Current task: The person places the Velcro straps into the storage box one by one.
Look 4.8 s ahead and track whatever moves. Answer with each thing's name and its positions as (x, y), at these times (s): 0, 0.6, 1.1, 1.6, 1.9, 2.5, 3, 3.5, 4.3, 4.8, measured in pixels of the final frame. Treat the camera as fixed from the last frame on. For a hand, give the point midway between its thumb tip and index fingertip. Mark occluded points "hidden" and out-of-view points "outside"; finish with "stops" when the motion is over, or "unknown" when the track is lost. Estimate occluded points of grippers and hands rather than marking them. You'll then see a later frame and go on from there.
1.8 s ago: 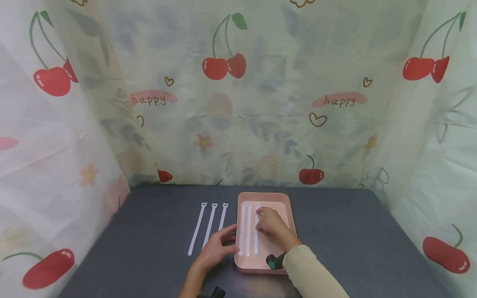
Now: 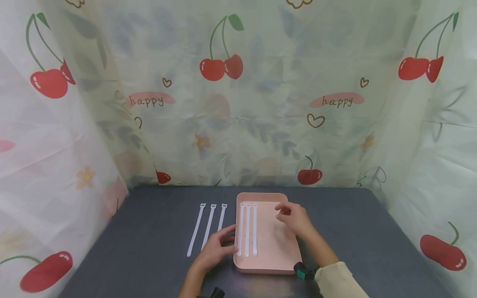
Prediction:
left hand: (237, 233) (238, 233) (238, 233) (236, 229) (232, 224) (218, 220) (211, 218) (206, 218) (203, 221) (200, 222)
right hand: (275, 210) (286, 214) (287, 217) (288, 222) stops

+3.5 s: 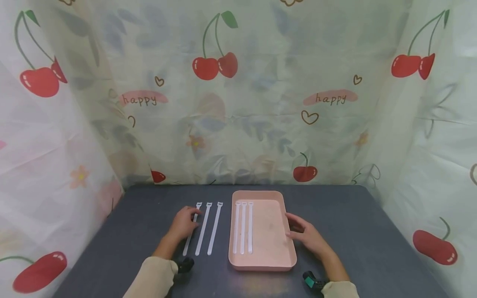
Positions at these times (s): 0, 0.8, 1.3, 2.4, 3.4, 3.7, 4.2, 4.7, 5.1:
white Velcro strap: (192, 228) (192, 230) (191, 228) (207, 223) (246, 230) (255, 228) (262, 229) (263, 232) (263, 233)
left hand: (201, 216) (198, 219) (196, 220) (215, 207) (250, 215) (258, 215) (263, 218) stops

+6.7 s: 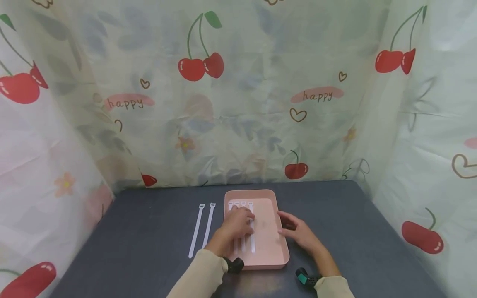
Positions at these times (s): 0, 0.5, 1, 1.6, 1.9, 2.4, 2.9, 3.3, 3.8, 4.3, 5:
white Velcro strap: (196, 230) (196, 230) (196, 230) (196, 230) (196, 230) (194, 231) (194, 233) (194, 233) (194, 229) (205, 217) (228, 214)
left hand: (254, 221) (243, 210) (221, 210) (207, 216) (204, 219) (201, 220) (200, 221) (199, 221) (199, 217) (209, 208) (231, 204)

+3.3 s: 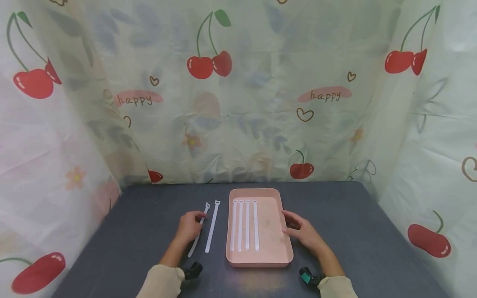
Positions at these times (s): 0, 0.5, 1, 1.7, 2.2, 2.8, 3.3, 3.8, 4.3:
white Velcro strap: (200, 229) (200, 226) (211, 214) (233, 212) (245, 217) (257, 222) (262, 225) (266, 227) (266, 227)
left hand: (204, 218) (204, 214) (214, 205) (236, 202) (248, 207) (258, 211) (263, 215) (266, 216) (266, 218)

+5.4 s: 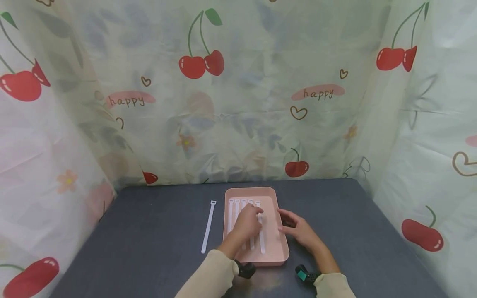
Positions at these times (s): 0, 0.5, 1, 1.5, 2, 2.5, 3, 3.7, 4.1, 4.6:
white Velcro strap: (208, 227) (208, 227) (208, 227) (208, 227) (208, 227) (208, 227) (201, 230) stops
left hand: (260, 216) (254, 211) (246, 209) (234, 212) (223, 213) (215, 216) (212, 219) stops

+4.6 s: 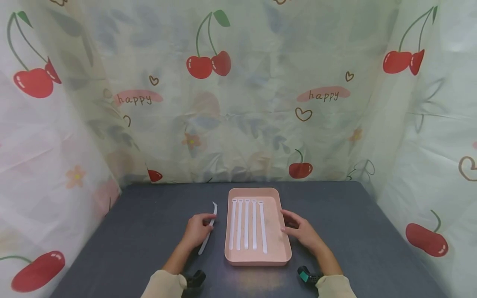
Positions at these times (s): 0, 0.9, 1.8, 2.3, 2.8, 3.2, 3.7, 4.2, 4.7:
white Velcro strap: (210, 228) (218, 220) (236, 220) (241, 218) (249, 213) (261, 214) (270, 223) (275, 227) (277, 227)
left hand: (215, 219) (223, 210) (240, 210) (246, 206) (252, 200) (260, 204) (268, 213) (274, 219) (275, 222)

